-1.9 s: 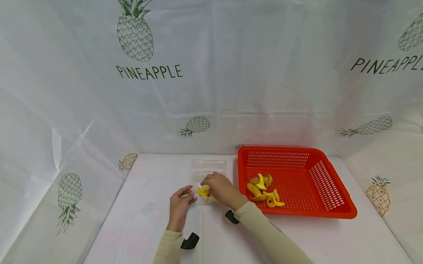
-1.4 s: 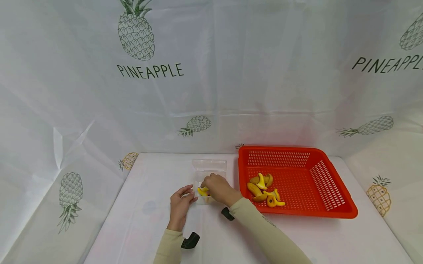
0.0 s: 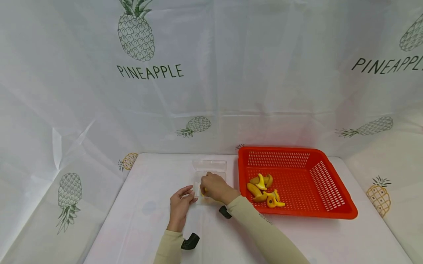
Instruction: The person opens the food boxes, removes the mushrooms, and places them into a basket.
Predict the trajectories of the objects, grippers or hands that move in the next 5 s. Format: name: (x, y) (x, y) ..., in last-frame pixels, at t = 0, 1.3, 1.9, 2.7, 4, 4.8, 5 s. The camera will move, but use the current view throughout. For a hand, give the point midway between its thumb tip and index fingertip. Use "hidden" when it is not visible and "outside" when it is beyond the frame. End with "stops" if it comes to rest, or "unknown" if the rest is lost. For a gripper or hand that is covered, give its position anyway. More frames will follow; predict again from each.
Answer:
yellow mushroom with pale cap: hidden (259, 175) (281, 181) (292, 171) stops
right hand: (204, 197) (263, 186) (286, 191) (268, 192) (208, 192) (209, 194) (211, 190)

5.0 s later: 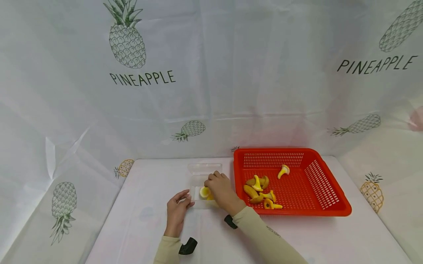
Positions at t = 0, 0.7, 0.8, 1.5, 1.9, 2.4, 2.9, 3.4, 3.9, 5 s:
yellow mushroom with hollow cap: (206, 193) (239, 180) (249, 180) (282, 189) (286, 189) (291, 190) stops
right hand: (208, 193) (248, 181) (259, 182) (292, 190) (282, 191) (243, 194) (216, 197) (209, 200) (207, 199) (206, 200)

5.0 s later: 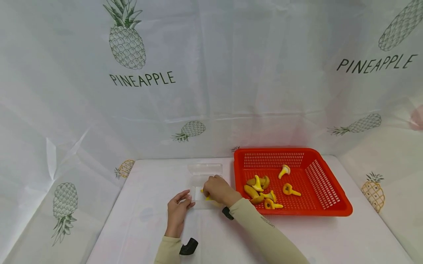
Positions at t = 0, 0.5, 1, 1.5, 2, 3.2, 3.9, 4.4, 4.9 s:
yellow chanterelle mushroom: (209, 198) (211, 187) (244, 178) (264, 179) (278, 181) (281, 189) stops
right hand: (206, 200) (214, 188) (249, 183) (270, 181) (281, 182) (204, 193) (205, 193) (207, 195) (209, 195)

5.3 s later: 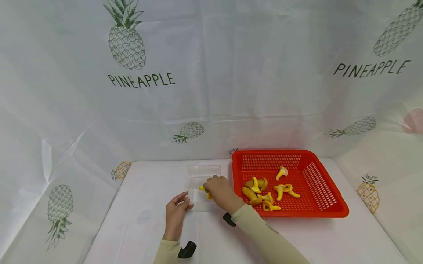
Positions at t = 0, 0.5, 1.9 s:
yellow mushroom with orange cap: (206, 190) (215, 186) (286, 190)
right hand: (207, 198) (220, 194) (284, 196)

